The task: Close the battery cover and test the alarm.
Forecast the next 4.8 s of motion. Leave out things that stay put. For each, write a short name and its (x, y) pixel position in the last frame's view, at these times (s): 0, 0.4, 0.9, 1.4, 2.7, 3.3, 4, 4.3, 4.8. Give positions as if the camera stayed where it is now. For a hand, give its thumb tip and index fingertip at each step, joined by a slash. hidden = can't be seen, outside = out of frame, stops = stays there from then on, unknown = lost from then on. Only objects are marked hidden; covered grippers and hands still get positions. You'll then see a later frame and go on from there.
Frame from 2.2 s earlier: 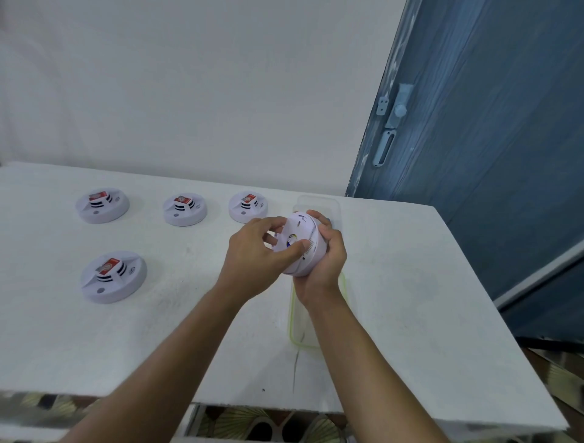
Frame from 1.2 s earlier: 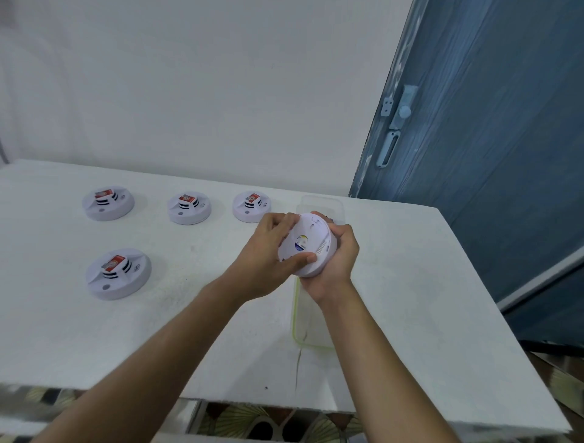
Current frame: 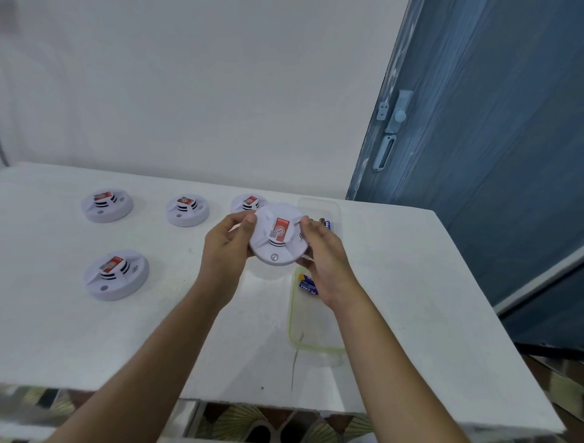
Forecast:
white round smoke alarm: (277, 235) (283, 233) (282, 231) (284, 230) (279, 231) (237, 256) stops
left hand: (252, 215)/(259, 216) (268, 233)/(265, 217) (277, 248)/(266, 210) (278, 245)/(268, 208) (272, 241)/(266, 208) (215, 254)/(218, 247) (214, 253)/(214, 249) (219, 233)/(210, 222) (239, 200)/(229, 212)
right hand: (303, 219)/(290, 226) (304, 221)/(299, 223) (298, 234)/(305, 220) (300, 234)/(307, 220) (296, 235)/(303, 222) (252, 264)/(246, 248) (251, 260)/(252, 264) (250, 245)/(255, 231) (257, 216)/(259, 215)

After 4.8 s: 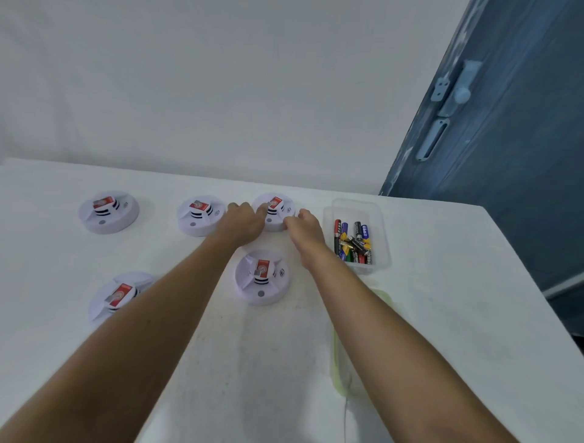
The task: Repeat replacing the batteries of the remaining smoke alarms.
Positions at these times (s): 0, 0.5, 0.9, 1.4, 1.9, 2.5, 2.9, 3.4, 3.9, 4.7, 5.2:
white round smoke alarm: (274, 211) (276, 203) (309, 202) (376, 270) (386, 287) (371, 302) (374, 305) (373, 309) (382, 317) (384, 314) (396, 315)
white plastic battery cover plate: hidden hidden hidden (374, 270) (383, 290) (360, 307) (294, 345) (297, 369) stops
black AA battery: hidden hidden hidden hidden hidden hidden (358, 318) (355, 323) (359, 327) (361, 323) (375, 330)
left hand: (263, 204)/(250, 216) (270, 208)/(253, 203) (305, 224)/(295, 203) (375, 278)/(363, 248) (383, 282)/(361, 257) (359, 297)/(343, 273) (304, 358)/(284, 324) (325, 330)/(315, 303) (366, 326)/(350, 308) (367, 327)/(344, 318) (365, 300)/(342, 298)
right hand: (285, 225)/(286, 222) (287, 212)/(285, 209) (345, 193)/(320, 191) (390, 242)/(369, 230) (393, 270)/(379, 244) (377, 285)/(361, 258) (396, 292)/(375, 262) (399, 291)/(373, 266) (395, 301)/(376, 271) (400, 298)/(374, 267) (413, 300)/(391, 270)

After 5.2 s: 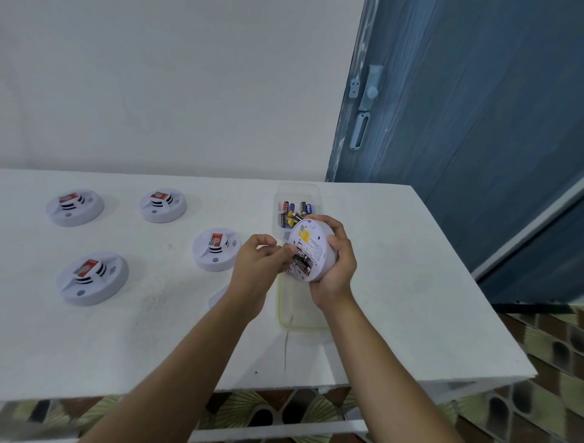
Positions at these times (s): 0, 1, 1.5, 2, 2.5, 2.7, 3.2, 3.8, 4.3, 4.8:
white round smoke alarm: (311, 249) (344, 252) (336, 249) (333, 249) (340, 251) (345, 251) (335, 247) (350, 223) stops
black AA battery: (300, 258) hidden hidden hidden hidden hidden (301, 276) stops
black AA battery: (300, 267) (330, 265) (324, 261) (321, 262) (314, 270) (297, 288) (300, 281) stops
black AA battery: hidden hidden hidden hidden hidden hidden hidden hidden (317, 195) (328, 221)
left hand: (293, 247)/(275, 247) (333, 271)/(326, 234) (331, 272)/(317, 254) (319, 267)/(313, 268) (304, 281)/(315, 269) (290, 294)/(303, 283) (298, 262)/(305, 258) (299, 216)/(306, 215) (318, 198)/(317, 194) (335, 226)/(334, 215)
right hand: (323, 237)/(311, 220) (361, 244)/(349, 225) (349, 240)/(339, 224) (342, 238)/(332, 223) (350, 241)/(343, 226) (354, 240)/(349, 225) (351, 235)/(339, 221) (368, 211)/(356, 200) (374, 207)/(358, 196) (370, 206)/(355, 194)

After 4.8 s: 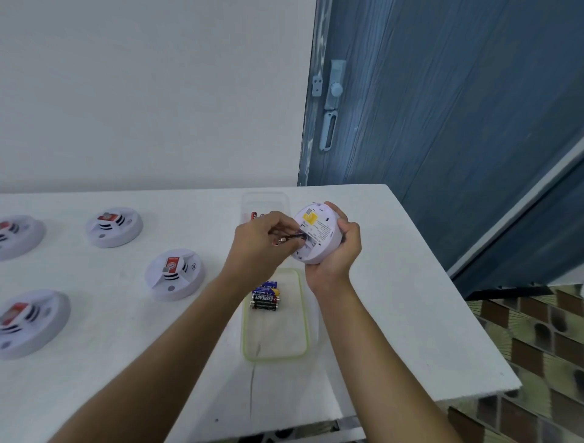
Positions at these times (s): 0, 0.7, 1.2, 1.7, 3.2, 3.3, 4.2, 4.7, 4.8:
white round smoke alarm: (317, 233) (307, 232) (303, 232) (303, 232) (297, 229) (297, 230) (318, 231) (330, 226) (330, 225)
black AA battery: (291, 237) (296, 238) (295, 239) (294, 238) (285, 235) (285, 236) (309, 235) (321, 231) (321, 230)
left hand: (299, 242)/(298, 230) (306, 253)/(299, 239) (295, 243)/(295, 234) (295, 245)/(298, 234) (268, 219)/(275, 216) (270, 220)/(276, 215) (261, 201)/(279, 215) (270, 224)/(268, 219) (267, 223)/(266, 219)
right hand: (337, 218)/(321, 205) (330, 219)/(312, 203) (324, 217)/(308, 203) (320, 219)/(307, 205) (317, 220)/(301, 200) (317, 220)/(300, 201) (338, 218)/(324, 204) (348, 211)/(334, 201) (348, 210)/(334, 199)

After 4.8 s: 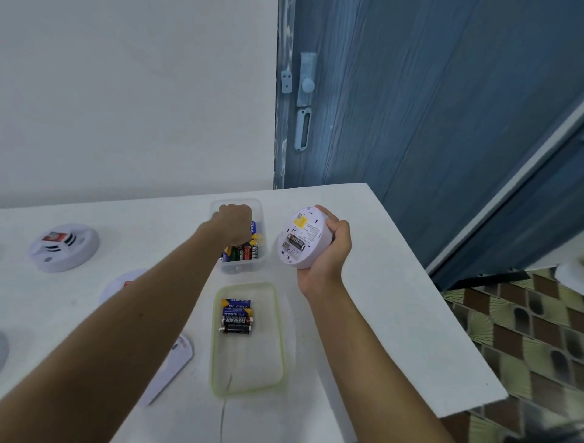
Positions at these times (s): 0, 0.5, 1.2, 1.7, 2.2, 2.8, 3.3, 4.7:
white round smoke alarm: (305, 237) (298, 239) (276, 252) (242, 263) (217, 271) (213, 283) (208, 291) (195, 287)
white plastic battery cover plate: (169, 365) (169, 365) (169, 365) (169, 365) (169, 365) (169, 365) (159, 357) (174, 293)
black AA battery: (296, 242) (289, 245) (264, 257) (232, 270) (205, 282) (203, 292) (199, 300) hidden
black AA battery: hidden (251, 207) (248, 268) (222, 283) (197, 293) (199, 302) (195, 310) hidden
left hand: (240, 233)/(239, 229) (239, 216)/(251, 203) (250, 275)/(256, 263) (224, 296)/(222, 285) (207, 309)/(184, 314) (169, 337)/(160, 331) (166, 375)/(155, 323) (183, 300)/(164, 266)
right hand: (323, 220)/(309, 207) (319, 222)/(304, 209) (294, 235)/(281, 219) (261, 250)/(247, 228) (237, 258)/(221, 234) (235, 267)/(220, 243) (229, 274)/(214, 251) (206, 270)/(192, 245)

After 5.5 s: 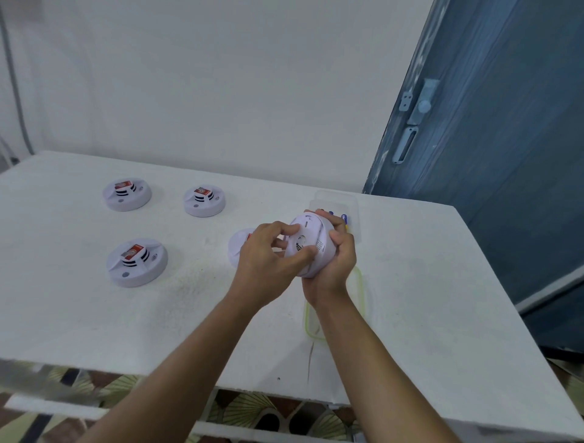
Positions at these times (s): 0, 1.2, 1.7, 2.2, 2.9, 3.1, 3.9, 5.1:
white round smoke alarm: (312, 244) (312, 242) (315, 240) (325, 233) (302, 229) (293, 227) (281, 229) (280, 222)
white plastic battery cover plate: (302, 241) (302, 239) (309, 238) (322, 225) hidden hidden hidden hidden
left hand: (310, 243)/(300, 230) (311, 241)/(296, 218) (303, 230)/(299, 213) (305, 264)/(310, 237) (305, 249)/(302, 216) (281, 228)/(289, 220) (255, 213)/(270, 219) (280, 243)/(261, 206)
right hand: (326, 231)/(314, 214) (324, 229)/(312, 211) (331, 222)/(315, 210) (344, 220)/(322, 209) (319, 209)/(310, 198) (313, 215)/(303, 216) (304, 220)/(297, 224) (302, 218)/(299, 222)

